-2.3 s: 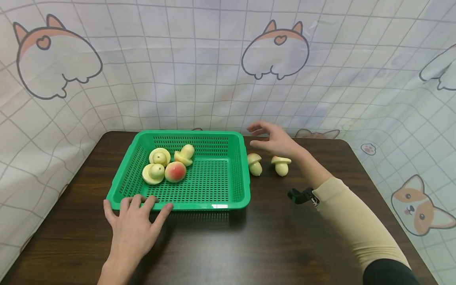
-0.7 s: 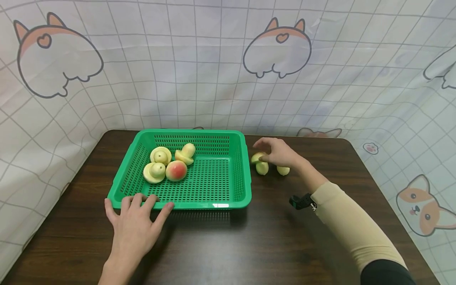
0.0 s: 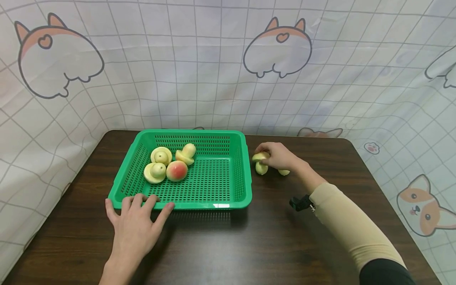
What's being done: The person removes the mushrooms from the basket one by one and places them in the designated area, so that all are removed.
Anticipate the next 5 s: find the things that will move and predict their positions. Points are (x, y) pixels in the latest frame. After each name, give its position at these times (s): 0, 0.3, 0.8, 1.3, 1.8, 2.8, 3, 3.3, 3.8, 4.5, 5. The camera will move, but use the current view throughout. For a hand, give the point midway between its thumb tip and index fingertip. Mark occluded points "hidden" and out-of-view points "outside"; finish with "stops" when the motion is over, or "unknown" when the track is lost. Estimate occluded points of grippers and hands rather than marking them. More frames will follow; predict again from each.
right hand: (256, 157) (257, 157) (257, 157) (256, 147) (243, 135) (204, 141) (198, 145) (191, 148) (187, 152) (185, 156) (190, 158)

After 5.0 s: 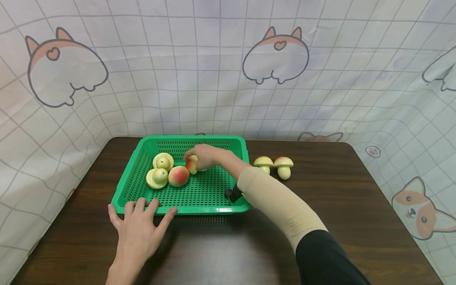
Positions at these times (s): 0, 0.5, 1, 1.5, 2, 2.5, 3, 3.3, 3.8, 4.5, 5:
toy mushroom with red-tinged cap: (193, 165) (197, 168) (198, 170) (198, 169) (198, 165) (201, 160) (203, 156) (208, 153) (220, 151) (235, 153) (249, 153)
right hand: (192, 163) (194, 167) (194, 170) (193, 170) (192, 166) (193, 159) (195, 156) (200, 154) (213, 151) (229, 151) (243, 152)

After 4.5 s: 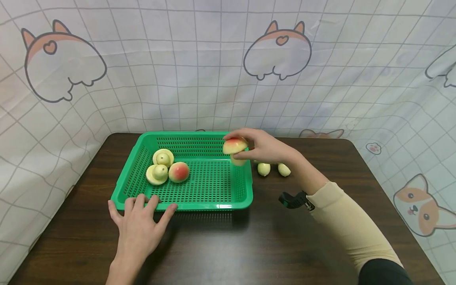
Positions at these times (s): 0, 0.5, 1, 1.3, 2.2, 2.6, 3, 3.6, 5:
toy mushroom with red-tinged cap: (236, 150) (250, 151) (266, 154) (275, 157) (292, 162) (300, 166) (306, 168) (308, 168) (303, 165)
right hand: (229, 148) (244, 149) (259, 151) (267, 153) (284, 157) (292, 159) (298, 160) stops

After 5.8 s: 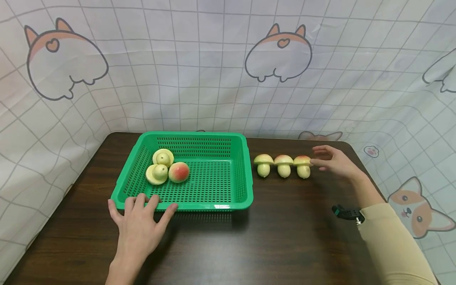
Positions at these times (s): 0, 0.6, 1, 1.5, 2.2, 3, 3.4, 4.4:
right hand: (308, 153) (302, 142) (289, 137) (270, 136) (250, 136) (231, 137) (220, 138) (192, 148)

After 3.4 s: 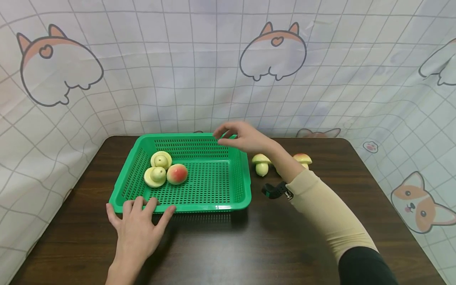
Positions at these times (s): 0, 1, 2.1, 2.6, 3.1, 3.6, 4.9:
right hand: (217, 140) (189, 150) (184, 159) (179, 167) stops

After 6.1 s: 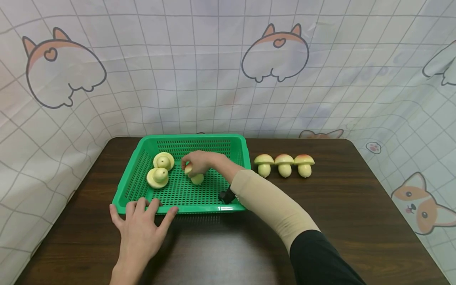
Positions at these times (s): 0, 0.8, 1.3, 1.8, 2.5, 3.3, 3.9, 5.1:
toy mushroom with red-tinged cap: (194, 173) (192, 170) (193, 164) (198, 158) (208, 155) (230, 157) (246, 165) (273, 179)
right hand: (187, 172) (186, 167) (186, 162) (191, 156) (200, 152) (222, 154) (238, 160) (265, 175)

